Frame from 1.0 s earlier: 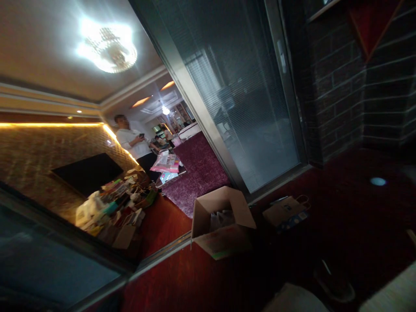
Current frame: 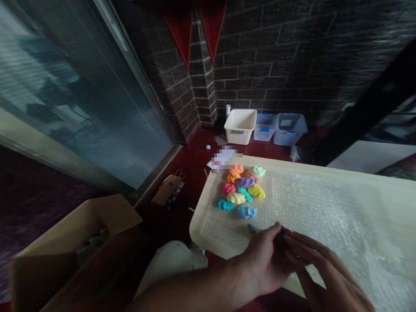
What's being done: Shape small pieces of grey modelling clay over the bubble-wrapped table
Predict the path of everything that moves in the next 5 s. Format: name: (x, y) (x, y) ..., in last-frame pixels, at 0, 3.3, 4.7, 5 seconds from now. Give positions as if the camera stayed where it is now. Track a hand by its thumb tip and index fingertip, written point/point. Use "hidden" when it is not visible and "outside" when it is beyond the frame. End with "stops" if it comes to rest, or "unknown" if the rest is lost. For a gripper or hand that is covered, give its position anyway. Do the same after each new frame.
left hand: (288, 223)/(295, 233) (316, 250)/(307, 245) (309, 240)/(308, 257) (311, 242)/(311, 258)
right hand: (303, 267)/(297, 251) (324, 261)/(318, 247) (326, 256)/(317, 248) (321, 258)/(327, 268)

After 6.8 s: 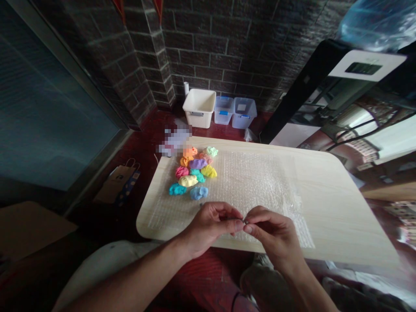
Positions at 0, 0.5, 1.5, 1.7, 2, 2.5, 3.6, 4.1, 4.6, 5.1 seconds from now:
small piece of grey modelling clay: (244, 222) (243, 220) (241, 220) (242, 221) (241, 221) (242, 222) (224, 202) (224, 207) (234, 207) (235, 208)
left hand: (246, 226)/(242, 220) (245, 226)/(242, 221) (244, 224)/(241, 219) (243, 223)/(242, 221) (243, 222)/(242, 224) (242, 222)/(240, 227) (225, 196)/(229, 205) (225, 201)/(228, 208) (236, 206)/(233, 209) (238, 210)/(234, 209)
right hand: (244, 227)/(249, 226) (246, 227)/(246, 224) (245, 226)/(244, 223) (245, 226)/(244, 222) (243, 227)/(242, 226) (244, 227)/(240, 224) (244, 220)/(244, 214) (231, 226)/(222, 221) (247, 211)/(244, 206) (250, 211)/(246, 209)

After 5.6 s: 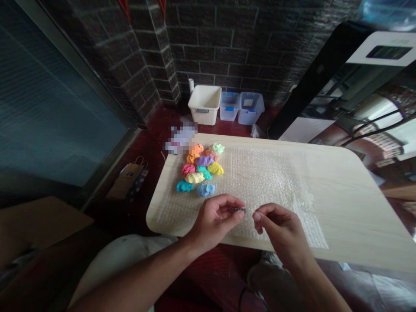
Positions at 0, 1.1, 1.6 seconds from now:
right hand: (253, 214)/(256, 218) (255, 210)/(252, 204) (256, 211)/(254, 211)

